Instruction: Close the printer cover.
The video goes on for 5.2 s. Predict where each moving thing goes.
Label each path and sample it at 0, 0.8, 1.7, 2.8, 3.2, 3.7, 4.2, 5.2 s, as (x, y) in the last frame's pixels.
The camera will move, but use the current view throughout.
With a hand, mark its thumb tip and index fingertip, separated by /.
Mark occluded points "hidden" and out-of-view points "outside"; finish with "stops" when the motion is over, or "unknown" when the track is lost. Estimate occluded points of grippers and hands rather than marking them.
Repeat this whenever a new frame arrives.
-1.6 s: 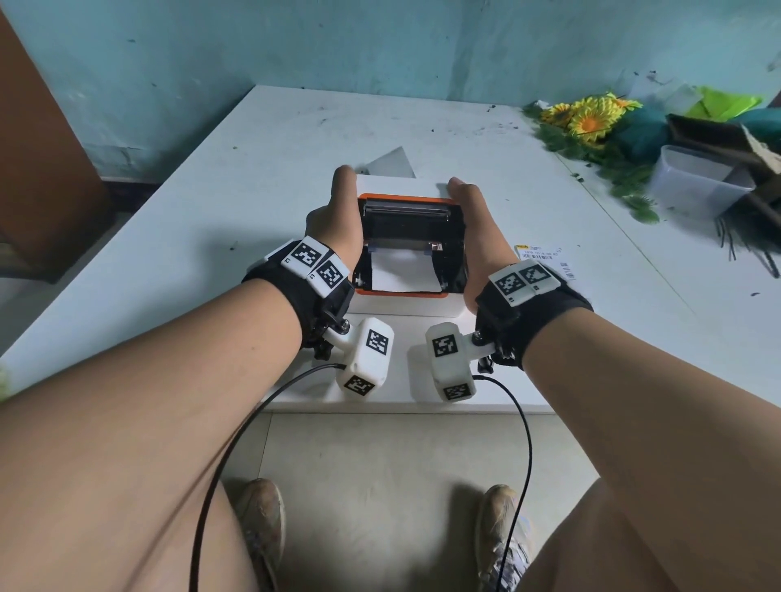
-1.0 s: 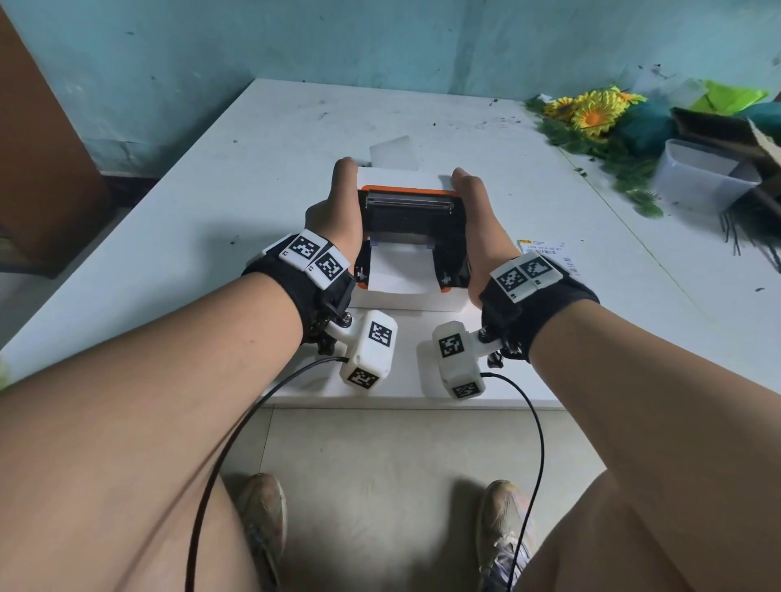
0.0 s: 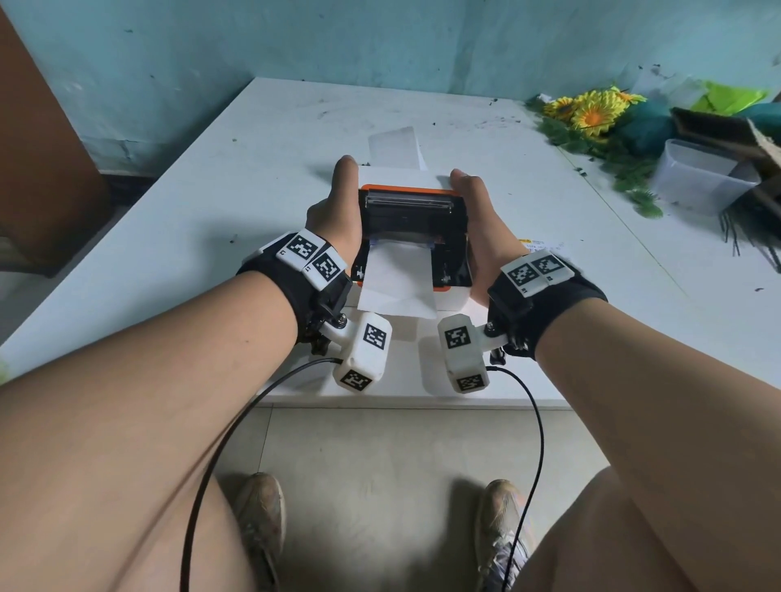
left hand: (353, 155)/(376, 208) (362, 169)/(376, 206) (360, 188)/(372, 205) (358, 155)/(384, 206) (354, 155)/(373, 208) (351, 156)/(381, 201) (347, 148)/(377, 201) (351, 159)/(381, 200)
right hand: (445, 174)/(425, 215) (447, 182)/(432, 210) (453, 203)/(440, 212) (452, 172)/(428, 216) (453, 170)/(427, 216) (458, 173)/(428, 217) (455, 171)/(430, 218) (451, 171)/(432, 213)

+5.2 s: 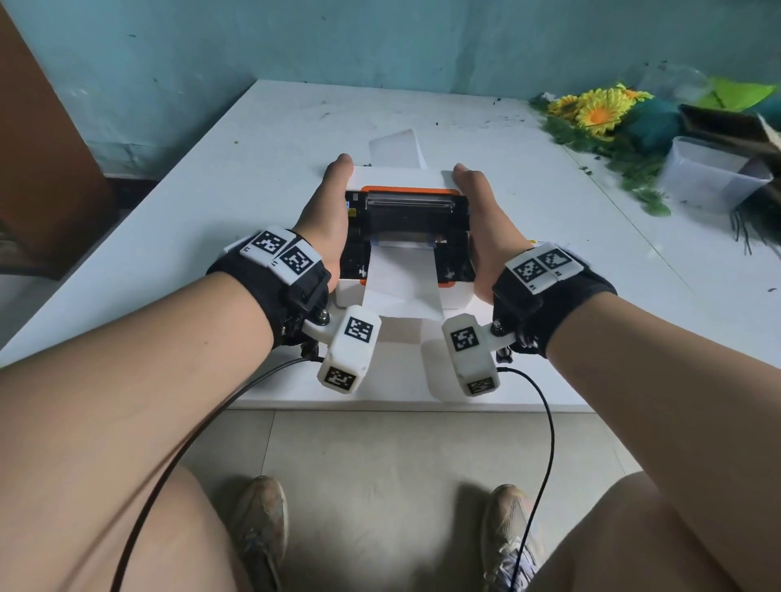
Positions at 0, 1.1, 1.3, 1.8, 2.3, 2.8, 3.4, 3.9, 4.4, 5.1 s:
white and orange label printer: (406, 238) (408, 241) (408, 241) (408, 240) (408, 240) (407, 241) (407, 246) (406, 244) (404, 252) (401, 259)
white label paper strip: (403, 267) (404, 269) (404, 269) (405, 269) (405, 270) (407, 269) (402, 272) (393, 275) (381, 285) (377, 289)
left hand: (351, 160)/(382, 201) (352, 162)/(383, 201) (352, 161)/(385, 200) (351, 160)/(389, 201) (355, 162)/(390, 201) (359, 164)/(387, 199) (363, 177)/(374, 207) (364, 173)/(378, 209) (378, 192)/(380, 198) (374, 201)/(383, 209)
right hand: (452, 172)/(433, 214) (452, 176)/(433, 207) (452, 178)/(436, 204) (447, 183)/(439, 207) (447, 179)/(433, 212) (445, 186)/(443, 215) (449, 191)/(434, 219) (446, 185)/(433, 216) (447, 204)/(434, 215) (425, 210)/(419, 218)

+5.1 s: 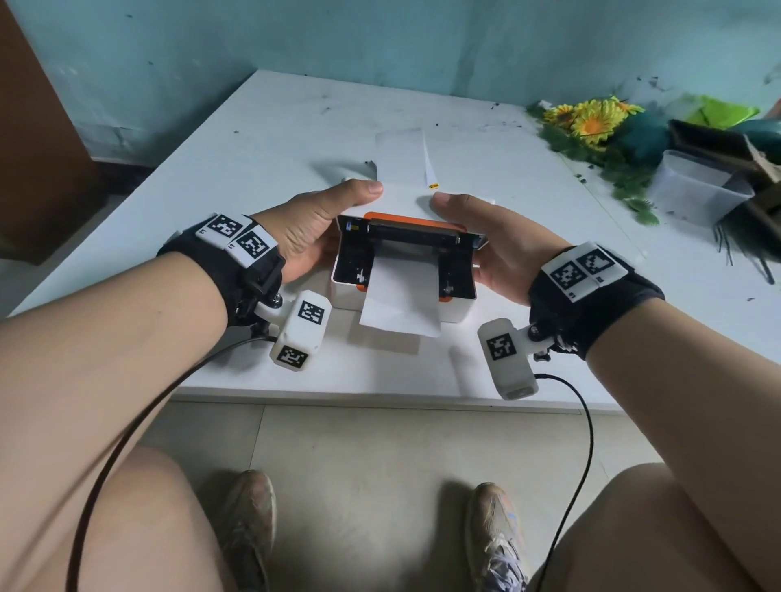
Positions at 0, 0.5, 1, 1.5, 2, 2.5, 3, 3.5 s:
white label paper strip: (404, 277) (408, 273) (436, 297) stops
left hand: (382, 195)/(390, 204) (381, 197)/(392, 208) (383, 201)/(387, 203) (390, 226)/(388, 217) (382, 280)/(384, 219) (399, 192)/(389, 193) (390, 201)/(369, 209) (395, 194)/(363, 211)
right hand: (432, 206)/(425, 215) (435, 206)/(422, 216) (439, 214)/(426, 221) (437, 236)/(436, 212) (441, 285)/(442, 219) (449, 220)/(459, 203) (463, 194)/(461, 207) (455, 198)/(477, 221)

